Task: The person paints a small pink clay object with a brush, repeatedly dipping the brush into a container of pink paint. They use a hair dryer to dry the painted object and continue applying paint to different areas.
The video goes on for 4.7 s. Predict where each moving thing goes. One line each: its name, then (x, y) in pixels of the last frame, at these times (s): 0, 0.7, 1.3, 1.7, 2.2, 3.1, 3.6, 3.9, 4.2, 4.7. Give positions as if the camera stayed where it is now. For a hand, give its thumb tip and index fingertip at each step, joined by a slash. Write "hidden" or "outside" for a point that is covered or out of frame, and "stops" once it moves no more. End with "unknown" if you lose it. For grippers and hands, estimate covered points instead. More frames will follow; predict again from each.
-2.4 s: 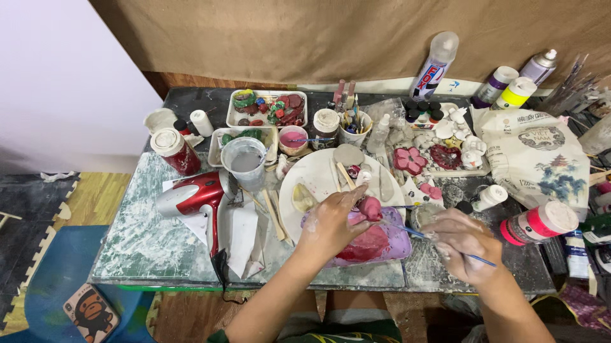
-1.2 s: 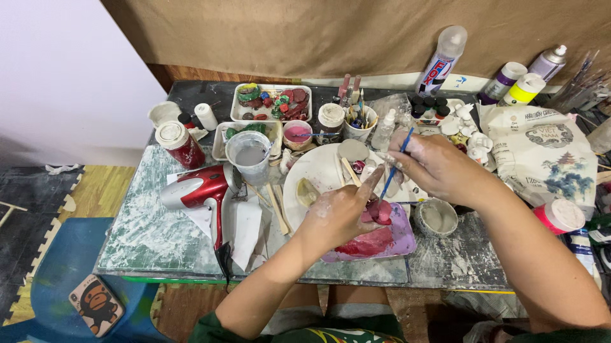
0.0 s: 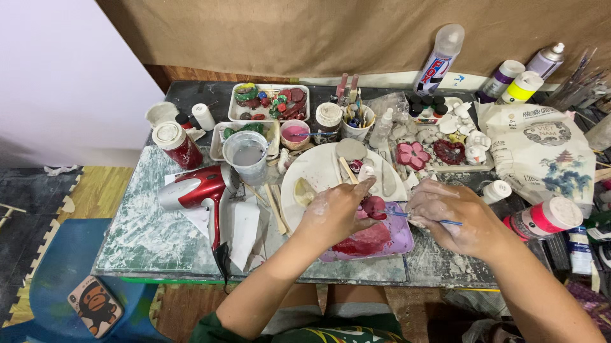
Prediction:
small pink and red clay figure: (373, 207) (371, 206) (362, 209) (358, 210) (361, 214) (367, 224) (365, 223) stops
long blue paintbrush: (420, 218) (471, 194) (478, 205) (480, 219) (466, 217) (457, 242) (462, 246) (459, 243) (458, 245) (452, 234)
left hand: (370, 224)/(371, 178) (371, 222)/(364, 173) (360, 225)/(357, 184) (354, 225)/(355, 192) (357, 231)/(359, 197) (358, 241)/(364, 206) (359, 238)/(361, 206) (355, 238)/(360, 206) stops
right hand: (414, 218)/(420, 214) (493, 180)/(491, 190) (523, 199)/(501, 209) (515, 217)/(496, 227) (497, 215)/(481, 228) (482, 244)/(477, 240) (483, 249)/(483, 249) (479, 245)/(476, 249) (477, 244)/(477, 246) (463, 229)/(467, 234)

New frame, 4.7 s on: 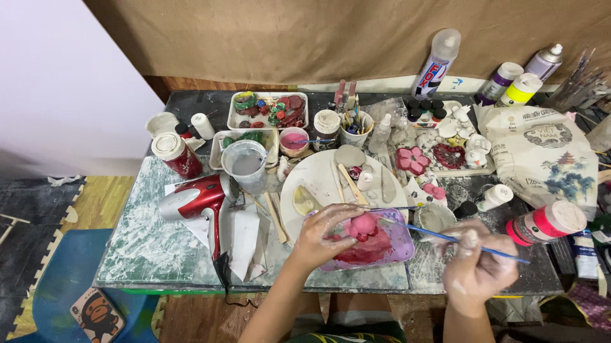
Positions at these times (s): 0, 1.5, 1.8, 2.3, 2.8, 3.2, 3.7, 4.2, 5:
small pink and red clay figure: (363, 226) (359, 221) (359, 221) (358, 221) (355, 215) stops
long blue paintbrush: (453, 239) (446, 238) (439, 239) (451, 233) (424, 262) (420, 255) (426, 253) (431, 243) (434, 237)
left hand: (355, 241)/(359, 211) (353, 237)/(352, 205) (352, 238)/(354, 204) (353, 237)/(353, 205) (351, 230)/(349, 200) stops
right hand: (465, 234)/(469, 239) (463, 228)/(465, 230) (458, 231)/(459, 230) (471, 229)/(473, 232) (435, 261)/(430, 262) (437, 254)/(446, 253) (434, 252)/(440, 253) (440, 238)/(445, 244) (437, 231)/(440, 232)

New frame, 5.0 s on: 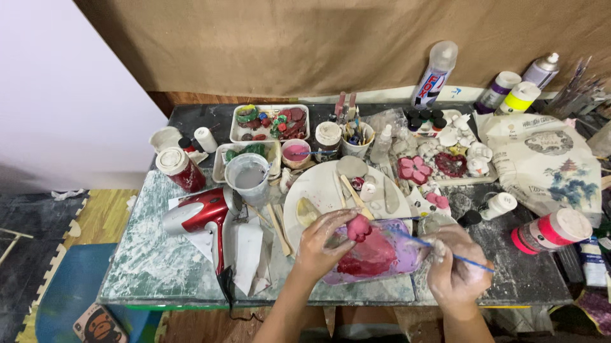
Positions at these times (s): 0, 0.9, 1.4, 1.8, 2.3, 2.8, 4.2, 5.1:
small pink and red clay figure: (359, 229) (357, 227) (357, 226) (357, 228) (357, 228) (356, 229) (348, 227) (346, 228)
long blue paintbrush: (439, 250) (431, 250) (422, 271) (434, 256) (426, 273) (441, 260) (436, 255) (436, 269)
right hand: (442, 243)/(445, 245) (443, 246)/(451, 249) (433, 271)/(443, 268) (447, 252)/(452, 256) (436, 276)/(444, 274) (456, 260)/(459, 263) (458, 253)/(457, 254) (455, 270)/(453, 270)

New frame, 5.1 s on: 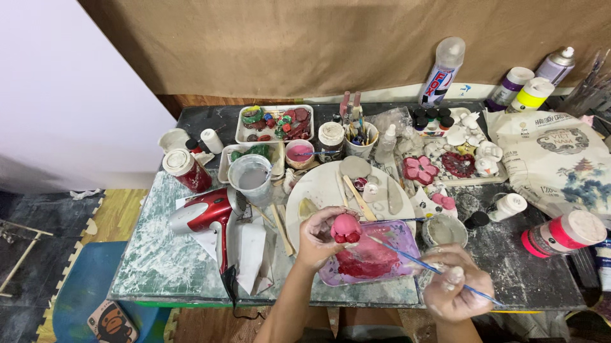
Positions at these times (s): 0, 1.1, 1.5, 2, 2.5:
small pink and red clay figure: (346, 229) (335, 231) (338, 236) (333, 236) (337, 240)
long blue paintbrush: (434, 271) (422, 267) (421, 269) (416, 284) (421, 268)
left hand: (347, 244)/(343, 211) (337, 248)/(340, 215) (333, 246)/(346, 221) (329, 253)/(341, 221) (332, 254)/(346, 225)
right hand: (453, 272)/(452, 271) (444, 274)/(451, 269) (448, 277)/(454, 274) (444, 284)/(429, 279) (444, 273)/(448, 266)

